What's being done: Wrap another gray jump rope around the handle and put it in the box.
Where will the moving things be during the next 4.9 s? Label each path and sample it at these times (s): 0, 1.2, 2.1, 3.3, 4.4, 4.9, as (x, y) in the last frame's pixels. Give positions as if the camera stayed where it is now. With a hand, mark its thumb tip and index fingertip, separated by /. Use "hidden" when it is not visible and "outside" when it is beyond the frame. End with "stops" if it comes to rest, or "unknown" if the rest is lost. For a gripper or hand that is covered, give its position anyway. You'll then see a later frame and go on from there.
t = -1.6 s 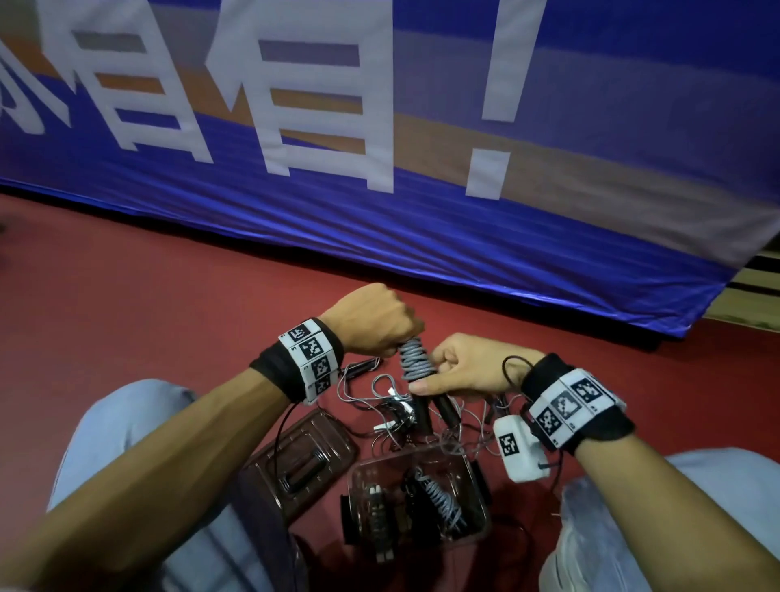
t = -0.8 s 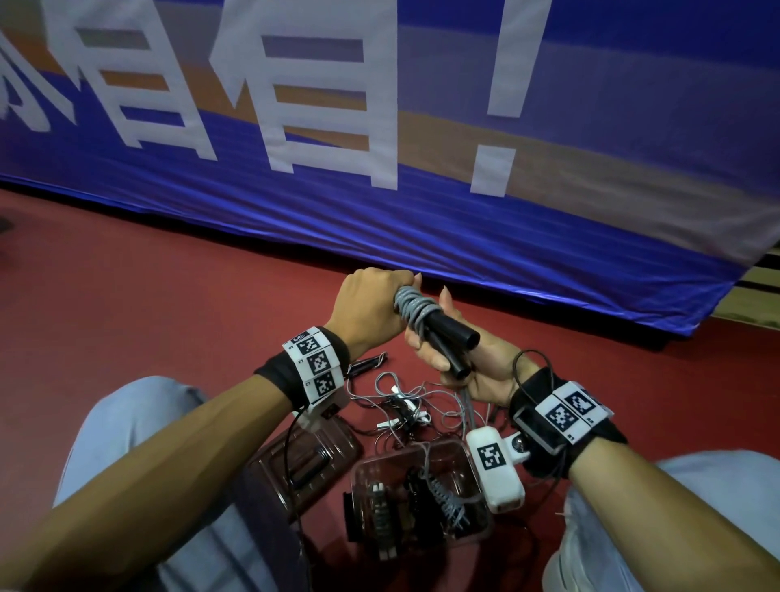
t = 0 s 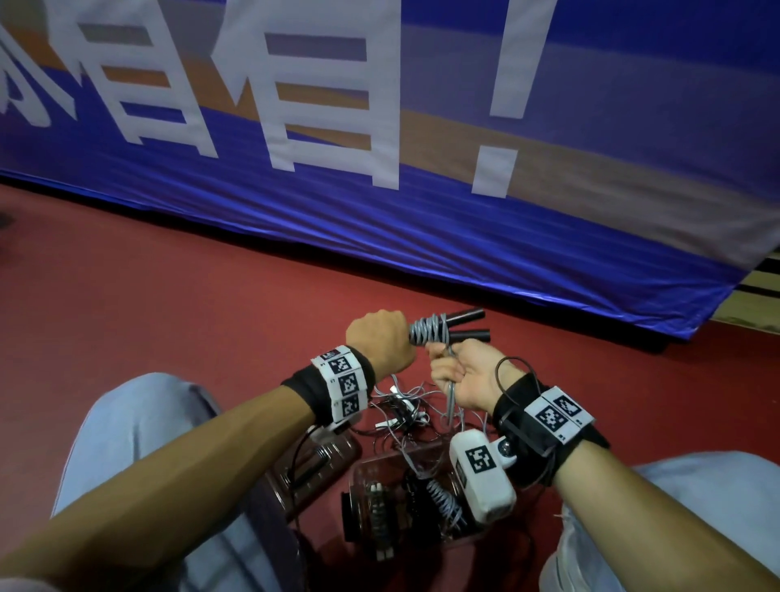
gray jump rope with black handles: (430, 330) (419, 357) (396, 355) (403, 304) (420, 325) (418, 349)
left hand: (406, 339)/(393, 343) (389, 349)/(382, 345) (416, 310)/(398, 304) (404, 252)/(401, 254) (395, 339)/(383, 332) (392, 333)/(383, 330)
right hand: (441, 352)/(435, 345) (422, 383)/(442, 360) (388, 377)/(386, 379) (433, 293)/(395, 337) (433, 349)/(425, 352) (432, 346)/(461, 360)

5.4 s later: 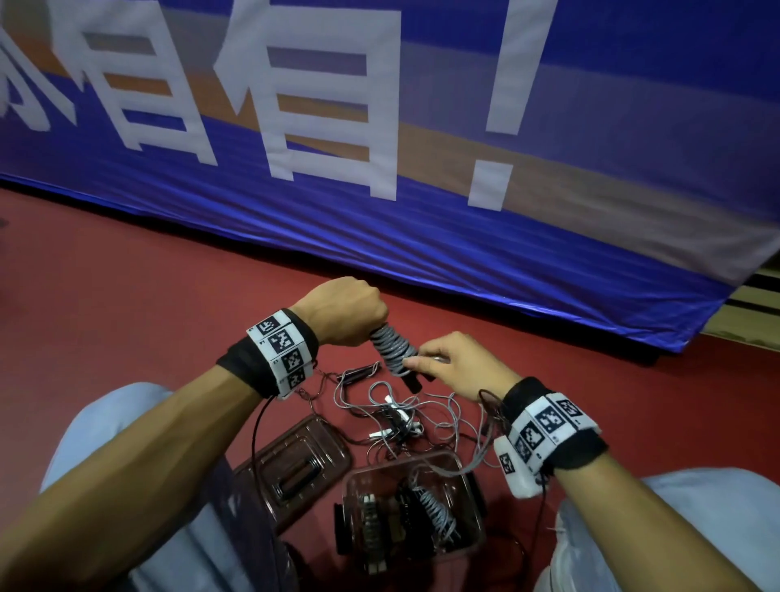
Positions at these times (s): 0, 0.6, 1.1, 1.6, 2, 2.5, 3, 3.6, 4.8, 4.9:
gray jump rope with black handles: (392, 349) (399, 352) (414, 306) (411, 335) (410, 356) (413, 375) (401, 350) (428, 305) (435, 367) (433, 361)
left hand: (370, 320)/(363, 318) (406, 306)/(384, 313) (396, 309)/(385, 317) (384, 347)/(373, 337) (379, 363)/(369, 356) (389, 341)/(382, 342) (396, 321)/(389, 315) (416, 329)/(404, 340) (405, 348)/(394, 350) (404, 344)/(392, 347)
right hand: (403, 361)/(413, 374) (413, 357)/(388, 391) (432, 312)/(412, 336) (435, 356)/(424, 358) (434, 373)/(450, 388) (411, 409)/(442, 384) (403, 372)/(403, 392) (456, 309)/(446, 336) (428, 337)/(421, 362) (429, 328)/(421, 353)

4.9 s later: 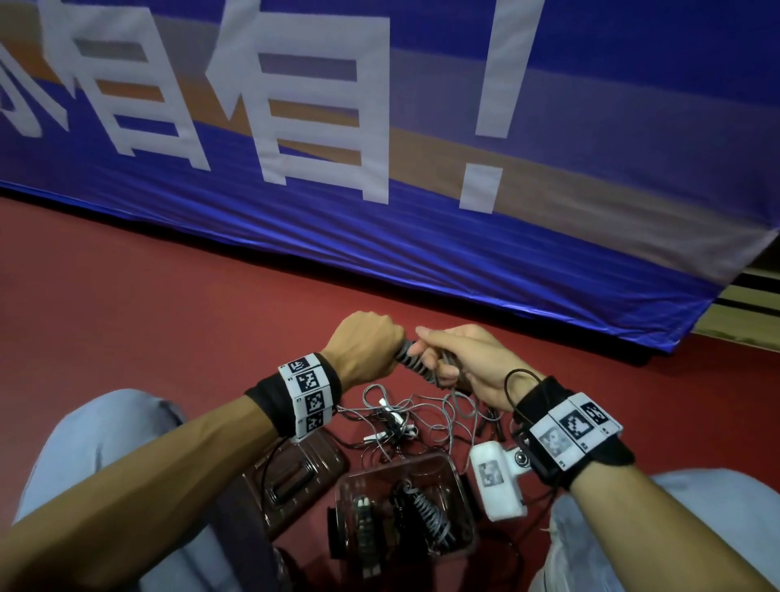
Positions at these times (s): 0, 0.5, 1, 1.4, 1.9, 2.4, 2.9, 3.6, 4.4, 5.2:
gray jump rope with black handles: (422, 364) (428, 394) (453, 343) (424, 283) (407, 289) (449, 332) (472, 337) (453, 343) (425, 347) (447, 346)
left hand: (393, 346)/(382, 350) (396, 356)/(382, 352) (424, 322)/(401, 332) (400, 301)/(380, 317) (395, 320)/(377, 328) (407, 368)/(400, 371) (424, 356)/(423, 368) (433, 335)/(430, 366) (416, 319)/(415, 358) (427, 307)/(428, 307)
right hand: (417, 331)/(410, 355) (412, 344)/(417, 376) (418, 311)/(420, 326) (409, 299)/(413, 337) (387, 351)/(393, 340) (395, 369)/(408, 370) (419, 320)/(437, 343) (446, 297)/(461, 337) (425, 325)/(431, 331) (456, 292)/(441, 317)

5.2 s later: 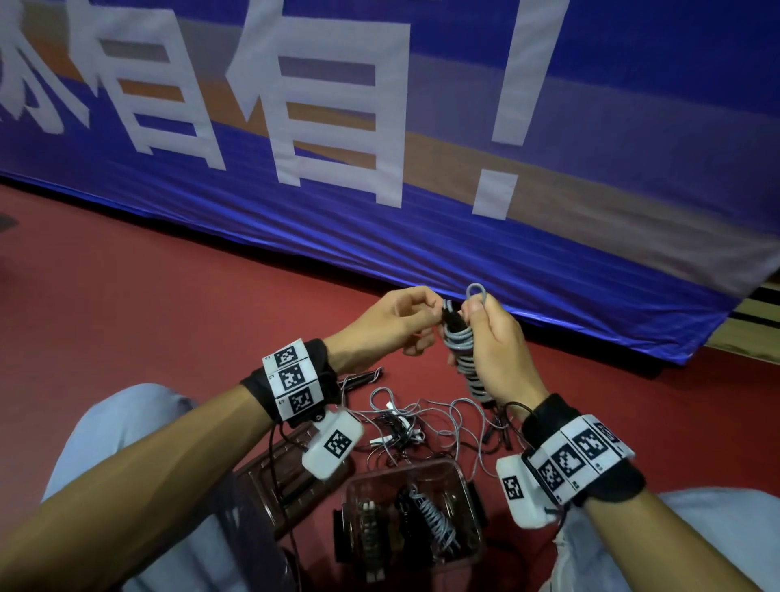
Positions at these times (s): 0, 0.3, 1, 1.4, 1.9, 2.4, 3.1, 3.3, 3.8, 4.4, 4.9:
gray jump rope with black handles: (463, 352) (466, 353) (458, 358) (461, 356) (462, 351) (454, 349) (452, 357) (450, 356) (452, 358) (447, 357) (446, 364)
left hand: (444, 312)/(445, 312) (448, 315)/(456, 300) (446, 319)/(461, 294) (446, 315)/(444, 309) (445, 305)/(449, 305) (437, 308)/(439, 303) (429, 321)/(417, 314) (425, 320)/(413, 316) (429, 324)/(416, 319) (430, 319)/(416, 318) (423, 329)/(413, 324)
right hand: (474, 299)/(458, 322) (475, 299)/(454, 321) (460, 305)/(433, 318) (465, 299)/(441, 334) (468, 295)/(462, 298) (461, 288)/(456, 314) (450, 304)/(434, 328) (445, 306)/(429, 319) (449, 304)/(454, 340) (446, 308)/(455, 333) (439, 314)/(458, 344)

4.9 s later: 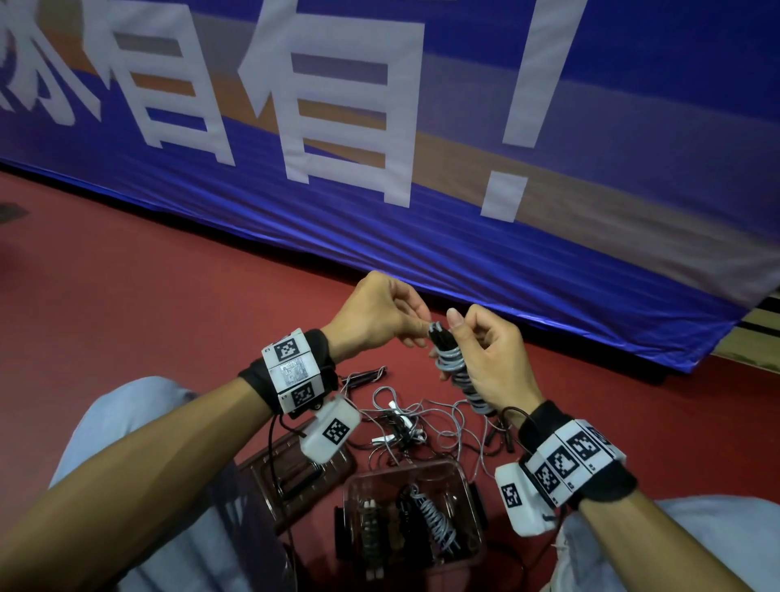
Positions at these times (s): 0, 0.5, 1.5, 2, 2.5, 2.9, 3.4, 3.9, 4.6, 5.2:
gray jump rope with black handles: (455, 365) (459, 376) (475, 368) (463, 369) (476, 375) (483, 380) (480, 398) (478, 381) (453, 375) (423, 379)
left hand: (432, 329)/(422, 324) (432, 329)/(425, 325) (447, 319)/(454, 326) (463, 323)/(448, 340) (476, 331)/(447, 348) (467, 327)/(475, 334) (468, 349)/(441, 351) (461, 315)/(446, 325) (440, 313)/(439, 332) (406, 340)/(410, 344)
right hand: (449, 315)/(467, 345) (436, 330)/(460, 346) (463, 310)/(444, 309) (468, 297)/(443, 318) (482, 286)/(448, 322) (493, 296)/(452, 325) (467, 326)/(463, 352) (440, 327)/(448, 344) (424, 367)/(439, 353) (394, 380)/(409, 366)

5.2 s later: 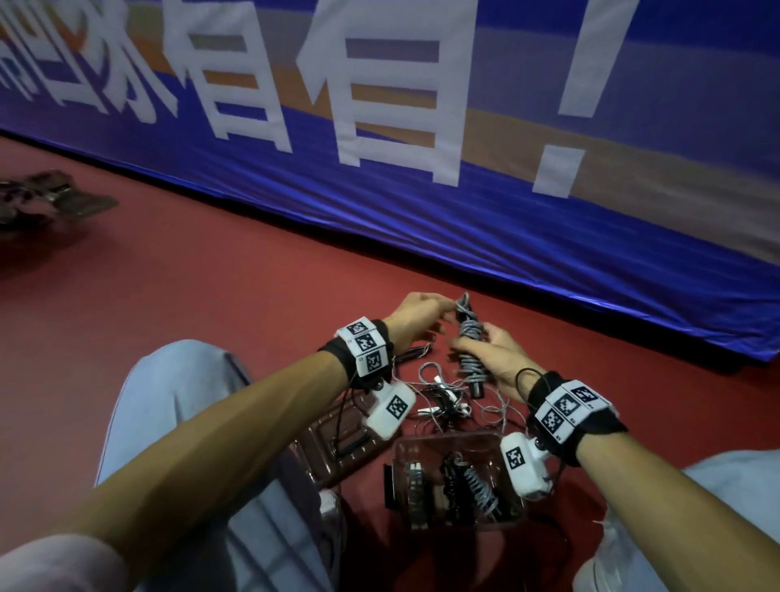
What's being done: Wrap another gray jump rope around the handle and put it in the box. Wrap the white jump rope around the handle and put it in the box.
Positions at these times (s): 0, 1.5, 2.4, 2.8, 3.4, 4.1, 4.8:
gray jump rope with black handles: (470, 344) (436, 490) stops
white-handled jump rope: (444, 400) (439, 396) (451, 395) (454, 339) (488, 288) (502, 262) (487, 275)
black jump rope: (412, 354) (412, 354) (410, 349) (442, 394) (447, 396) (459, 389) (445, 388)
left hand: (454, 307)/(458, 312) (403, 422)/(399, 427) (399, 417)/(392, 421) (435, 337)/(429, 332) (499, 285)/(503, 309) (498, 298)/(485, 307) (464, 272)/(473, 262)
right hand: (443, 344)/(456, 333) (452, 398)/(450, 396) (466, 408)/(461, 400) (472, 352)/(470, 344) (499, 289)/(502, 286) (501, 267)/(513, 279) (488, 282)/(486, 273)

